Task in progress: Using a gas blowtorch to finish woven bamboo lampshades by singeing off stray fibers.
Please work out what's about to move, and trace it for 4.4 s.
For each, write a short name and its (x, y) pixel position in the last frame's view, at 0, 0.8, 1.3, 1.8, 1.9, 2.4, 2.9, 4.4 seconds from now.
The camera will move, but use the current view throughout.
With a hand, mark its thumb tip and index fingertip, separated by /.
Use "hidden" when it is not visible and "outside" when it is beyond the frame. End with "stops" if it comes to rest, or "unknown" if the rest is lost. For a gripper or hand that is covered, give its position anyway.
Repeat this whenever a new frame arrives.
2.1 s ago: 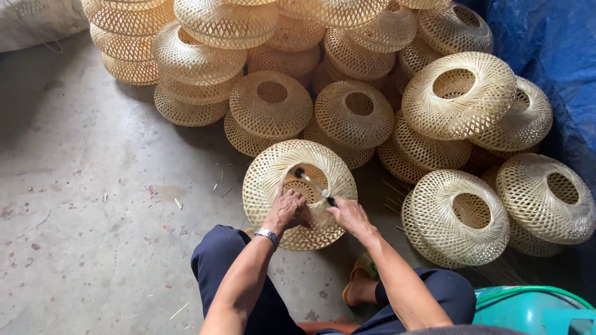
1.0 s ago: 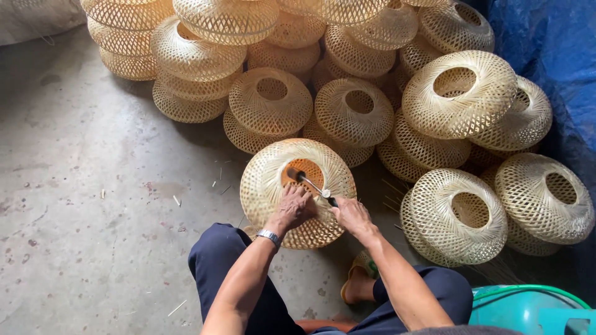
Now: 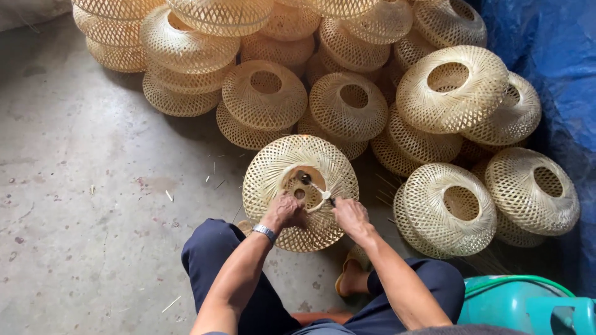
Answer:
woven bamboo lampshade: (300, 193) (282, 189) (294, 157) (299, 149) (303, 148) (310, 156) (325, 161) (291, 182)
gas blowtorch with green hose: (319, 189) (313, 179) (332, 189) (346, 196) (356, 184) (341, 200) (350, 200) (362, 189)
left hand: (305, 214)/(305, 202) (312, 215)/(307, 204) (299, 209)/(299, 205) (294, 213)/(310, 199) (296, 213)/(313, 199) (306, 218)/(322, 204) (306, 224)/(324, 213) (306, 211)/(295, 190)
right hand: (334, 209)/(341, 205) (333, 200)/(334, 192) (354, 198)/(359, 193) (368, 215)/(376, 209) (371, 211)/(380, 206) (370, 217)/(377, 213) (387, 218)/(372, 210) (378, 215)/(387, 212)

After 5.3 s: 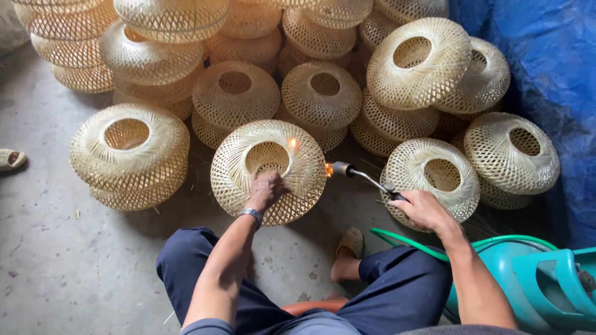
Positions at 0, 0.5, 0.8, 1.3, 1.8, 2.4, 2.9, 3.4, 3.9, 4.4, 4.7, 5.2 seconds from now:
woven bamboo lampshade: (268, 172) (264, 163) (256, 139) (248, 147) (242, 138) (247, 130) (239, 130) (243, 126) (251, 140) (248, 128) (235, 104) (248, 122)
gas blowtorch with green hose: (371, 181) (372, 170) (380, 169) (372, 169) (365, 184) (364, 177) (361, 192) (363, 187) (361, 186) (363, 181) (365, 185) (361, 178)
left hand: (291, 190)/(279, 184) (241, 146)/(258, 158) (218, 158)/(245, 153) (200, 144)/(226, 134) (188, 144)/(213, 128) (193, 139)/(226, 133) (192, 142)/(212, 126) (191, 135)/(226, 125) (192, 133)/(234, 127) (192, 128)/(220, 122) (174, 128)/(205, 109) (186, 124)/(230, 122)
right hand: (393, 204)/(395, 204) (405, 204)/(397, 199) (418, 210)/(407, 207) (406, 211)/(397, 205) (403, 220)/(394, 213) (401, 214)/(395, 215) (400, 220)/(392, 214) (403, 215)/(397, 214) (404, 215)/(395, 210) (405, 214)/(397, 211) (407, 212)/(397, 206) (399, 215)/(391, 210)

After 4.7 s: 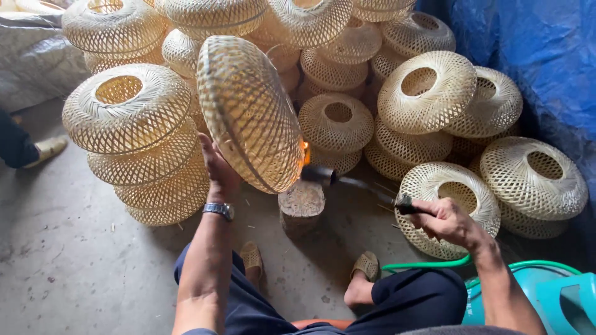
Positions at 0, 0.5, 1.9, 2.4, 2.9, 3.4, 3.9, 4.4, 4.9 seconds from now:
woven bamboo lampshade: (250, 114) (262, 131) (255, 130) (269, 149) (270, 140) (274, 144) (273, 148) (265, 132) (271, 146)
gas blowtorch with green hose: (369, 188) (365, 181) (368, 178) (372, 183) (373, 196) (377, 186) (380, 169) (376, 179) (367, 196)
left hand: (198, 135)/(225, 119) (208, 131)/(246, 131) (200, 140)/(231, 132) (212, 142)/(247, 141) (213, 144)/(252, 141) (216, 140)/(254, 139) (219, 137)/(253, 136) (203, 139)/(243, 133) (214, 142)/(252, 146)
right hand: (409, 214)/(400, 209) (401, 217)/(395, 213) (411, 214)/(401, 208) (409, 215)/(400, 210) (418, 217)/(409, 215) (422, 212)/(418, 214) (425, 205)/(418, 203) (417, 209)/(408, 207) (411, 217)/(403, 212)

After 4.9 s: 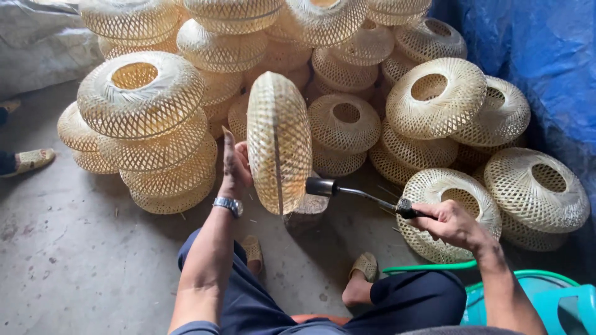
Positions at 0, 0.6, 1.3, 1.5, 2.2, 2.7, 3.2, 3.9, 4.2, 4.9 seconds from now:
woven bamboo lampshade: (278, 142) (270, 139) (280, 152) (280, 157) (288, 162) (283, 163) (280, 156) (287, 160) (287, 149) (282, 143)
gas blowtorch with green hose: (371, 196) (376, 187) (378, 178) (383, 178) (387, 183) (383, 170) (385, 169) (379, 182) (384, 187) (395, 169)
left hand: (223, 134)/(259, 141) (228, 141)/(248, 137) (228, 143)/(258, 152) (229, 154)/(256, 163) (246, 153)/(264, 164) (241, 159)/(255, 175) (248, 148)/(258, 155) (240, 147)/(260, 160) (235, 142)/(271, 148) (235, 149)/(263, 150)
right hand: (414, 219)/(406, 214) (420, 216)/(410, 212) (420, 215)/(414, 217) (425, 214)/(418, 216) (429, 214)/(427, 220) (427, 202)/(419, 200) (418, 208)/(411, 196) (421, 213)/(413, 209) (429, 216)/(425, 219) (433, 212)/(428, 211)

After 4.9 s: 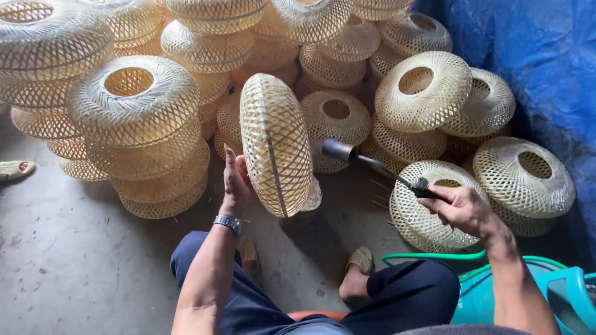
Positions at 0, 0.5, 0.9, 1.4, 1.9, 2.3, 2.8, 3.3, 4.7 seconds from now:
woven bamboo lampshade: (276, 145) (279, 149) (283, 153) (281, 161) (283, 173) (279, 170) (260, 150) (271, 171) (276, 184)
gas blowtorch with green hose: (387, 169) (383, 176) (386, 164) (390, 151) (398, 125) (392, 139) (400, 162) (419, 119) (445, 128)
left hand: (228, 151)/(256, 152) (231, 142)/(267, 144) (232, 140)/(262, 147) (239, 144)/(261, 146) (251, 165)/(257, 151) (259, 168)/(259, 160) (271, 172)/(256, 149) (267, 194)/(267, 162) (255, 196)/(257, 174)
right hand: (425, 211)/(421, 210) (428, 211)/(420, 211) (430, 199)/(421, 198) (437, 190)/(425, 179) (440, 156)/(438, 148) (445, 160)/(438, 149) (452, 172)/(443, 165) (474, 138)/(464, 133) (495, 153)/(489, 159)

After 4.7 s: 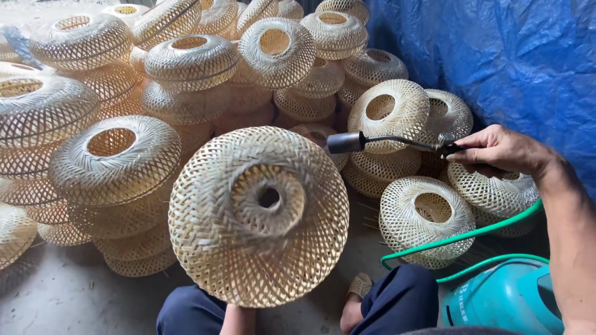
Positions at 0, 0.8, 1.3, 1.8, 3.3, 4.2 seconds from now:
woven bamboo lampshade: (258, 216) (244, 195) (249, 195) (243, 192) (226, 189) (243, 216)
gas blowtorch with green hose: (405, 140) (377, 177) (339, 157) (372, 161) (342, 198) (358, 128)
left hand: (238, 231)/(238, 209) (248, 273)/(239, 249) (244, 273)/(233, 249) (246, 269)/(234, 247) (197, 228)/(214, 210) (201, 221)/(219, 205)
right hand: (452, 157)/(449, 164) (424, 184)/(414, 183) (395, 170)/(383, 165) (418, 180)/(408, 172) (389, 207)/(384, 208) (404, 145)/(395, 144)

